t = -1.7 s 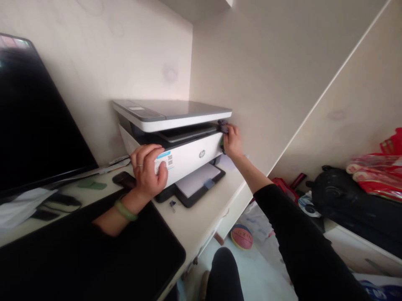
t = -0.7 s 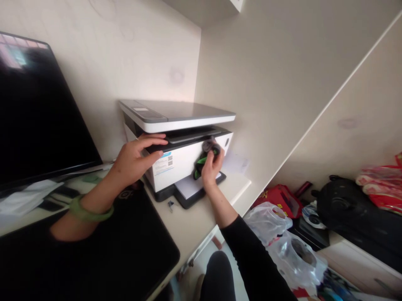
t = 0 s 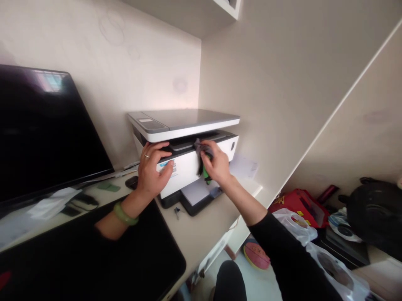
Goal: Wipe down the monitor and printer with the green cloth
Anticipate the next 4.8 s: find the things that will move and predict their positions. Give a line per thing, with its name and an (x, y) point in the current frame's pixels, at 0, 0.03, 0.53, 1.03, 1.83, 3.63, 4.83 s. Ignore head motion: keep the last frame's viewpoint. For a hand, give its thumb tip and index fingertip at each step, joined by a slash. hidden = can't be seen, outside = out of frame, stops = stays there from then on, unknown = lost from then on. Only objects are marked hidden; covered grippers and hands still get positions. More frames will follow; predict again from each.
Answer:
green and grey cleaning cloth: (203, 159) (204, 158) (203, 159) (214, 164) (232, 127) (221, 151) (238, 141)
right hand: (202, 152)/(199, 144) (202, 152)/(199, 144) (203, 148)/(200, 144) (222, 149)/(211, 147) (229, 130)/(228, 121) (213, 153)/(226, 141) (234, 140)/(235, 135)

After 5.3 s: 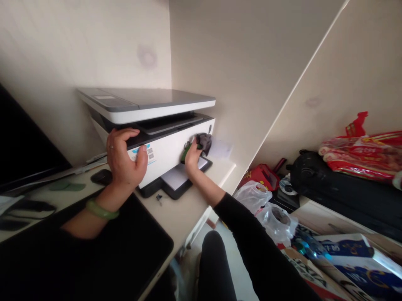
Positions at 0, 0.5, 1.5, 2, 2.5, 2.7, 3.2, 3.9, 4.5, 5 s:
green and grey cleaning cloth: (199, 145) (213, 135) (213, 136) (163, 157) (137, 191) (141, 210) (99, 214) (161, 160) (158, 158) (189, 143)
left hand: (149, 147)/(138, 138) (148, 145)/(139, 137) (139, 148)/(142, 133) (132, 146)/(143, 130) (69, 151)/(118, 139) (104, 184)/(129, 155) (63, 197)/(75, 195) (166, 174)/(173, 161) (162, 175)/(165, 163) (190, 156)/(190, 147)
right hand: (195, 136)/(201, 131) (212, 127)/(213, 126) (205, 131)/(205, 129) (142, 168)/(158, 148) (143, 178)/(129, 178) (159, 166)/(140, 178) (159, 201)/(162, 200) (203, 158)/(190, 153) (199, 152)/(179, 150) (195, 156)/(184, 151)

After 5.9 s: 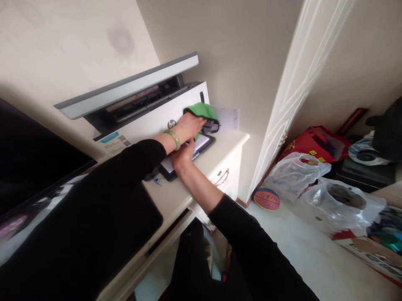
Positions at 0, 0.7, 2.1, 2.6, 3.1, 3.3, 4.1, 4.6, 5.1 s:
green and grey cleaning cloth: (203, 115) (121, 154) (185, 110) (203, 97) (192, 121) (179, 126) (140, 143) (187, 110) (208, 106)
left hand: (199, 126)/(205, 120) (127, 169)/(138, 156) (189, 126)/(190, 114) (205, 113)/(207, 101) (189, 133)/(198, 127) (178, 140)/(184, 133) (149, 159)/(151, 144) (189, 126)/(191, 113) (207, 118)/(211, 112)

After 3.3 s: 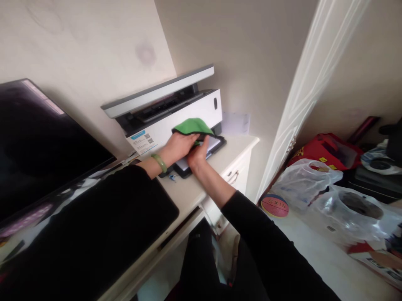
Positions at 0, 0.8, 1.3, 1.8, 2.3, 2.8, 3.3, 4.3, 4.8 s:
green and grey cleaning cloth: (193, 128) (159, 141) (202, 113) (220, 111) (193, 127) (159, 145) (141, 151) (189, 177) (178, 171)
left hand: (192, 140)/(197, 134) (167, 155)/(168, 143) (204, 128)/(205, 116) (220, 121)/(223, 116) (193, 139)/(197, 131) (163, 159)/(169, 147) (144, 165)/(150, 155) (167, 168)/(167, 177) (154, 154)/(138, 133)
right hand: (206, 136)/(192, 129) (206, 136)/(193, 138) (206, 136)/(192, 130) (206, 136)/(191, 131) (206, 137)/(192, 132) (207, 136)/(194, 140) (206, 135)/(190, 138) (195, 167)/(195, 163) (169, 162)/(168, 160)

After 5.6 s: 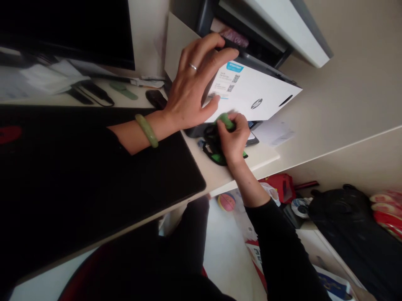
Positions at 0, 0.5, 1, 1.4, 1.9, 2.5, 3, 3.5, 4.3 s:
green and grey cleaning cloth: (219, 138) (217, 136) (216, 136) (217, 137) (218, 138) (218, 138) (214, 135) (210, 134) (213, 100)
left hand: (228, 102)/(234, 62) (230, 97)/(230, 61) (229, 98)/(229, 58) (226, 104)/(235, 60) (228, 102)/(233, 59) (230, 97)/(230, 58) (226, 93)/(230, 54) (222, 94)/(238, 57) (216, 79)/(236, 54)
right hand: (218, 120)/(223, 123) (217, 120)/(223, 123) (216, 119)/(223, 124) (217, 120)/(222, 125) (216, 120)/(222, 124) (216, 121)/(223, 124) (211, 119)/(216, 121) (205, 119)/(208, 120) (229, 89)/(219, 82)

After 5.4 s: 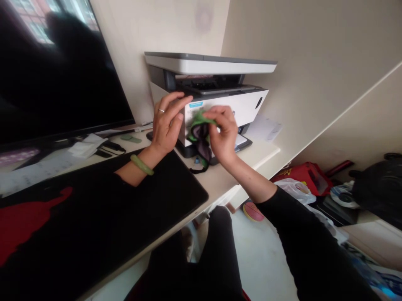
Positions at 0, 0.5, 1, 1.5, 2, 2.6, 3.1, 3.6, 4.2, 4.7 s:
green and grey cleaning cloth: (200, 134) (192, 136) (228, 110) (233, 107) (229, 109) (244, 118) (249, 111) (235, 128) (252, 126) (249, 130)
left hand: (182, 118)/(192, 98) (183, 118)/(188, 93) (185, 117)/(187, 92) (186, 121)/(186, 93) (187, 122)/(186, 91) (188, 123)/(184, 92) (188, 124)/(185, 91) (189, 124)/(184, 92) (192, 126)/(186, 93) (187, 132)/(189, 92)
right hand: (210, 122)/(195, 119) (192, 145)/(177, 135) (218, 115)/(235, 93) (231, 108)/(248, 87) (221, 114)/(238, 94) (250, 109)/(257, 108) (252, 105)/(263, 100) (236, 116)/(245, 108) (259, 127)/(251, 121) (255, 135)/(244, 125)

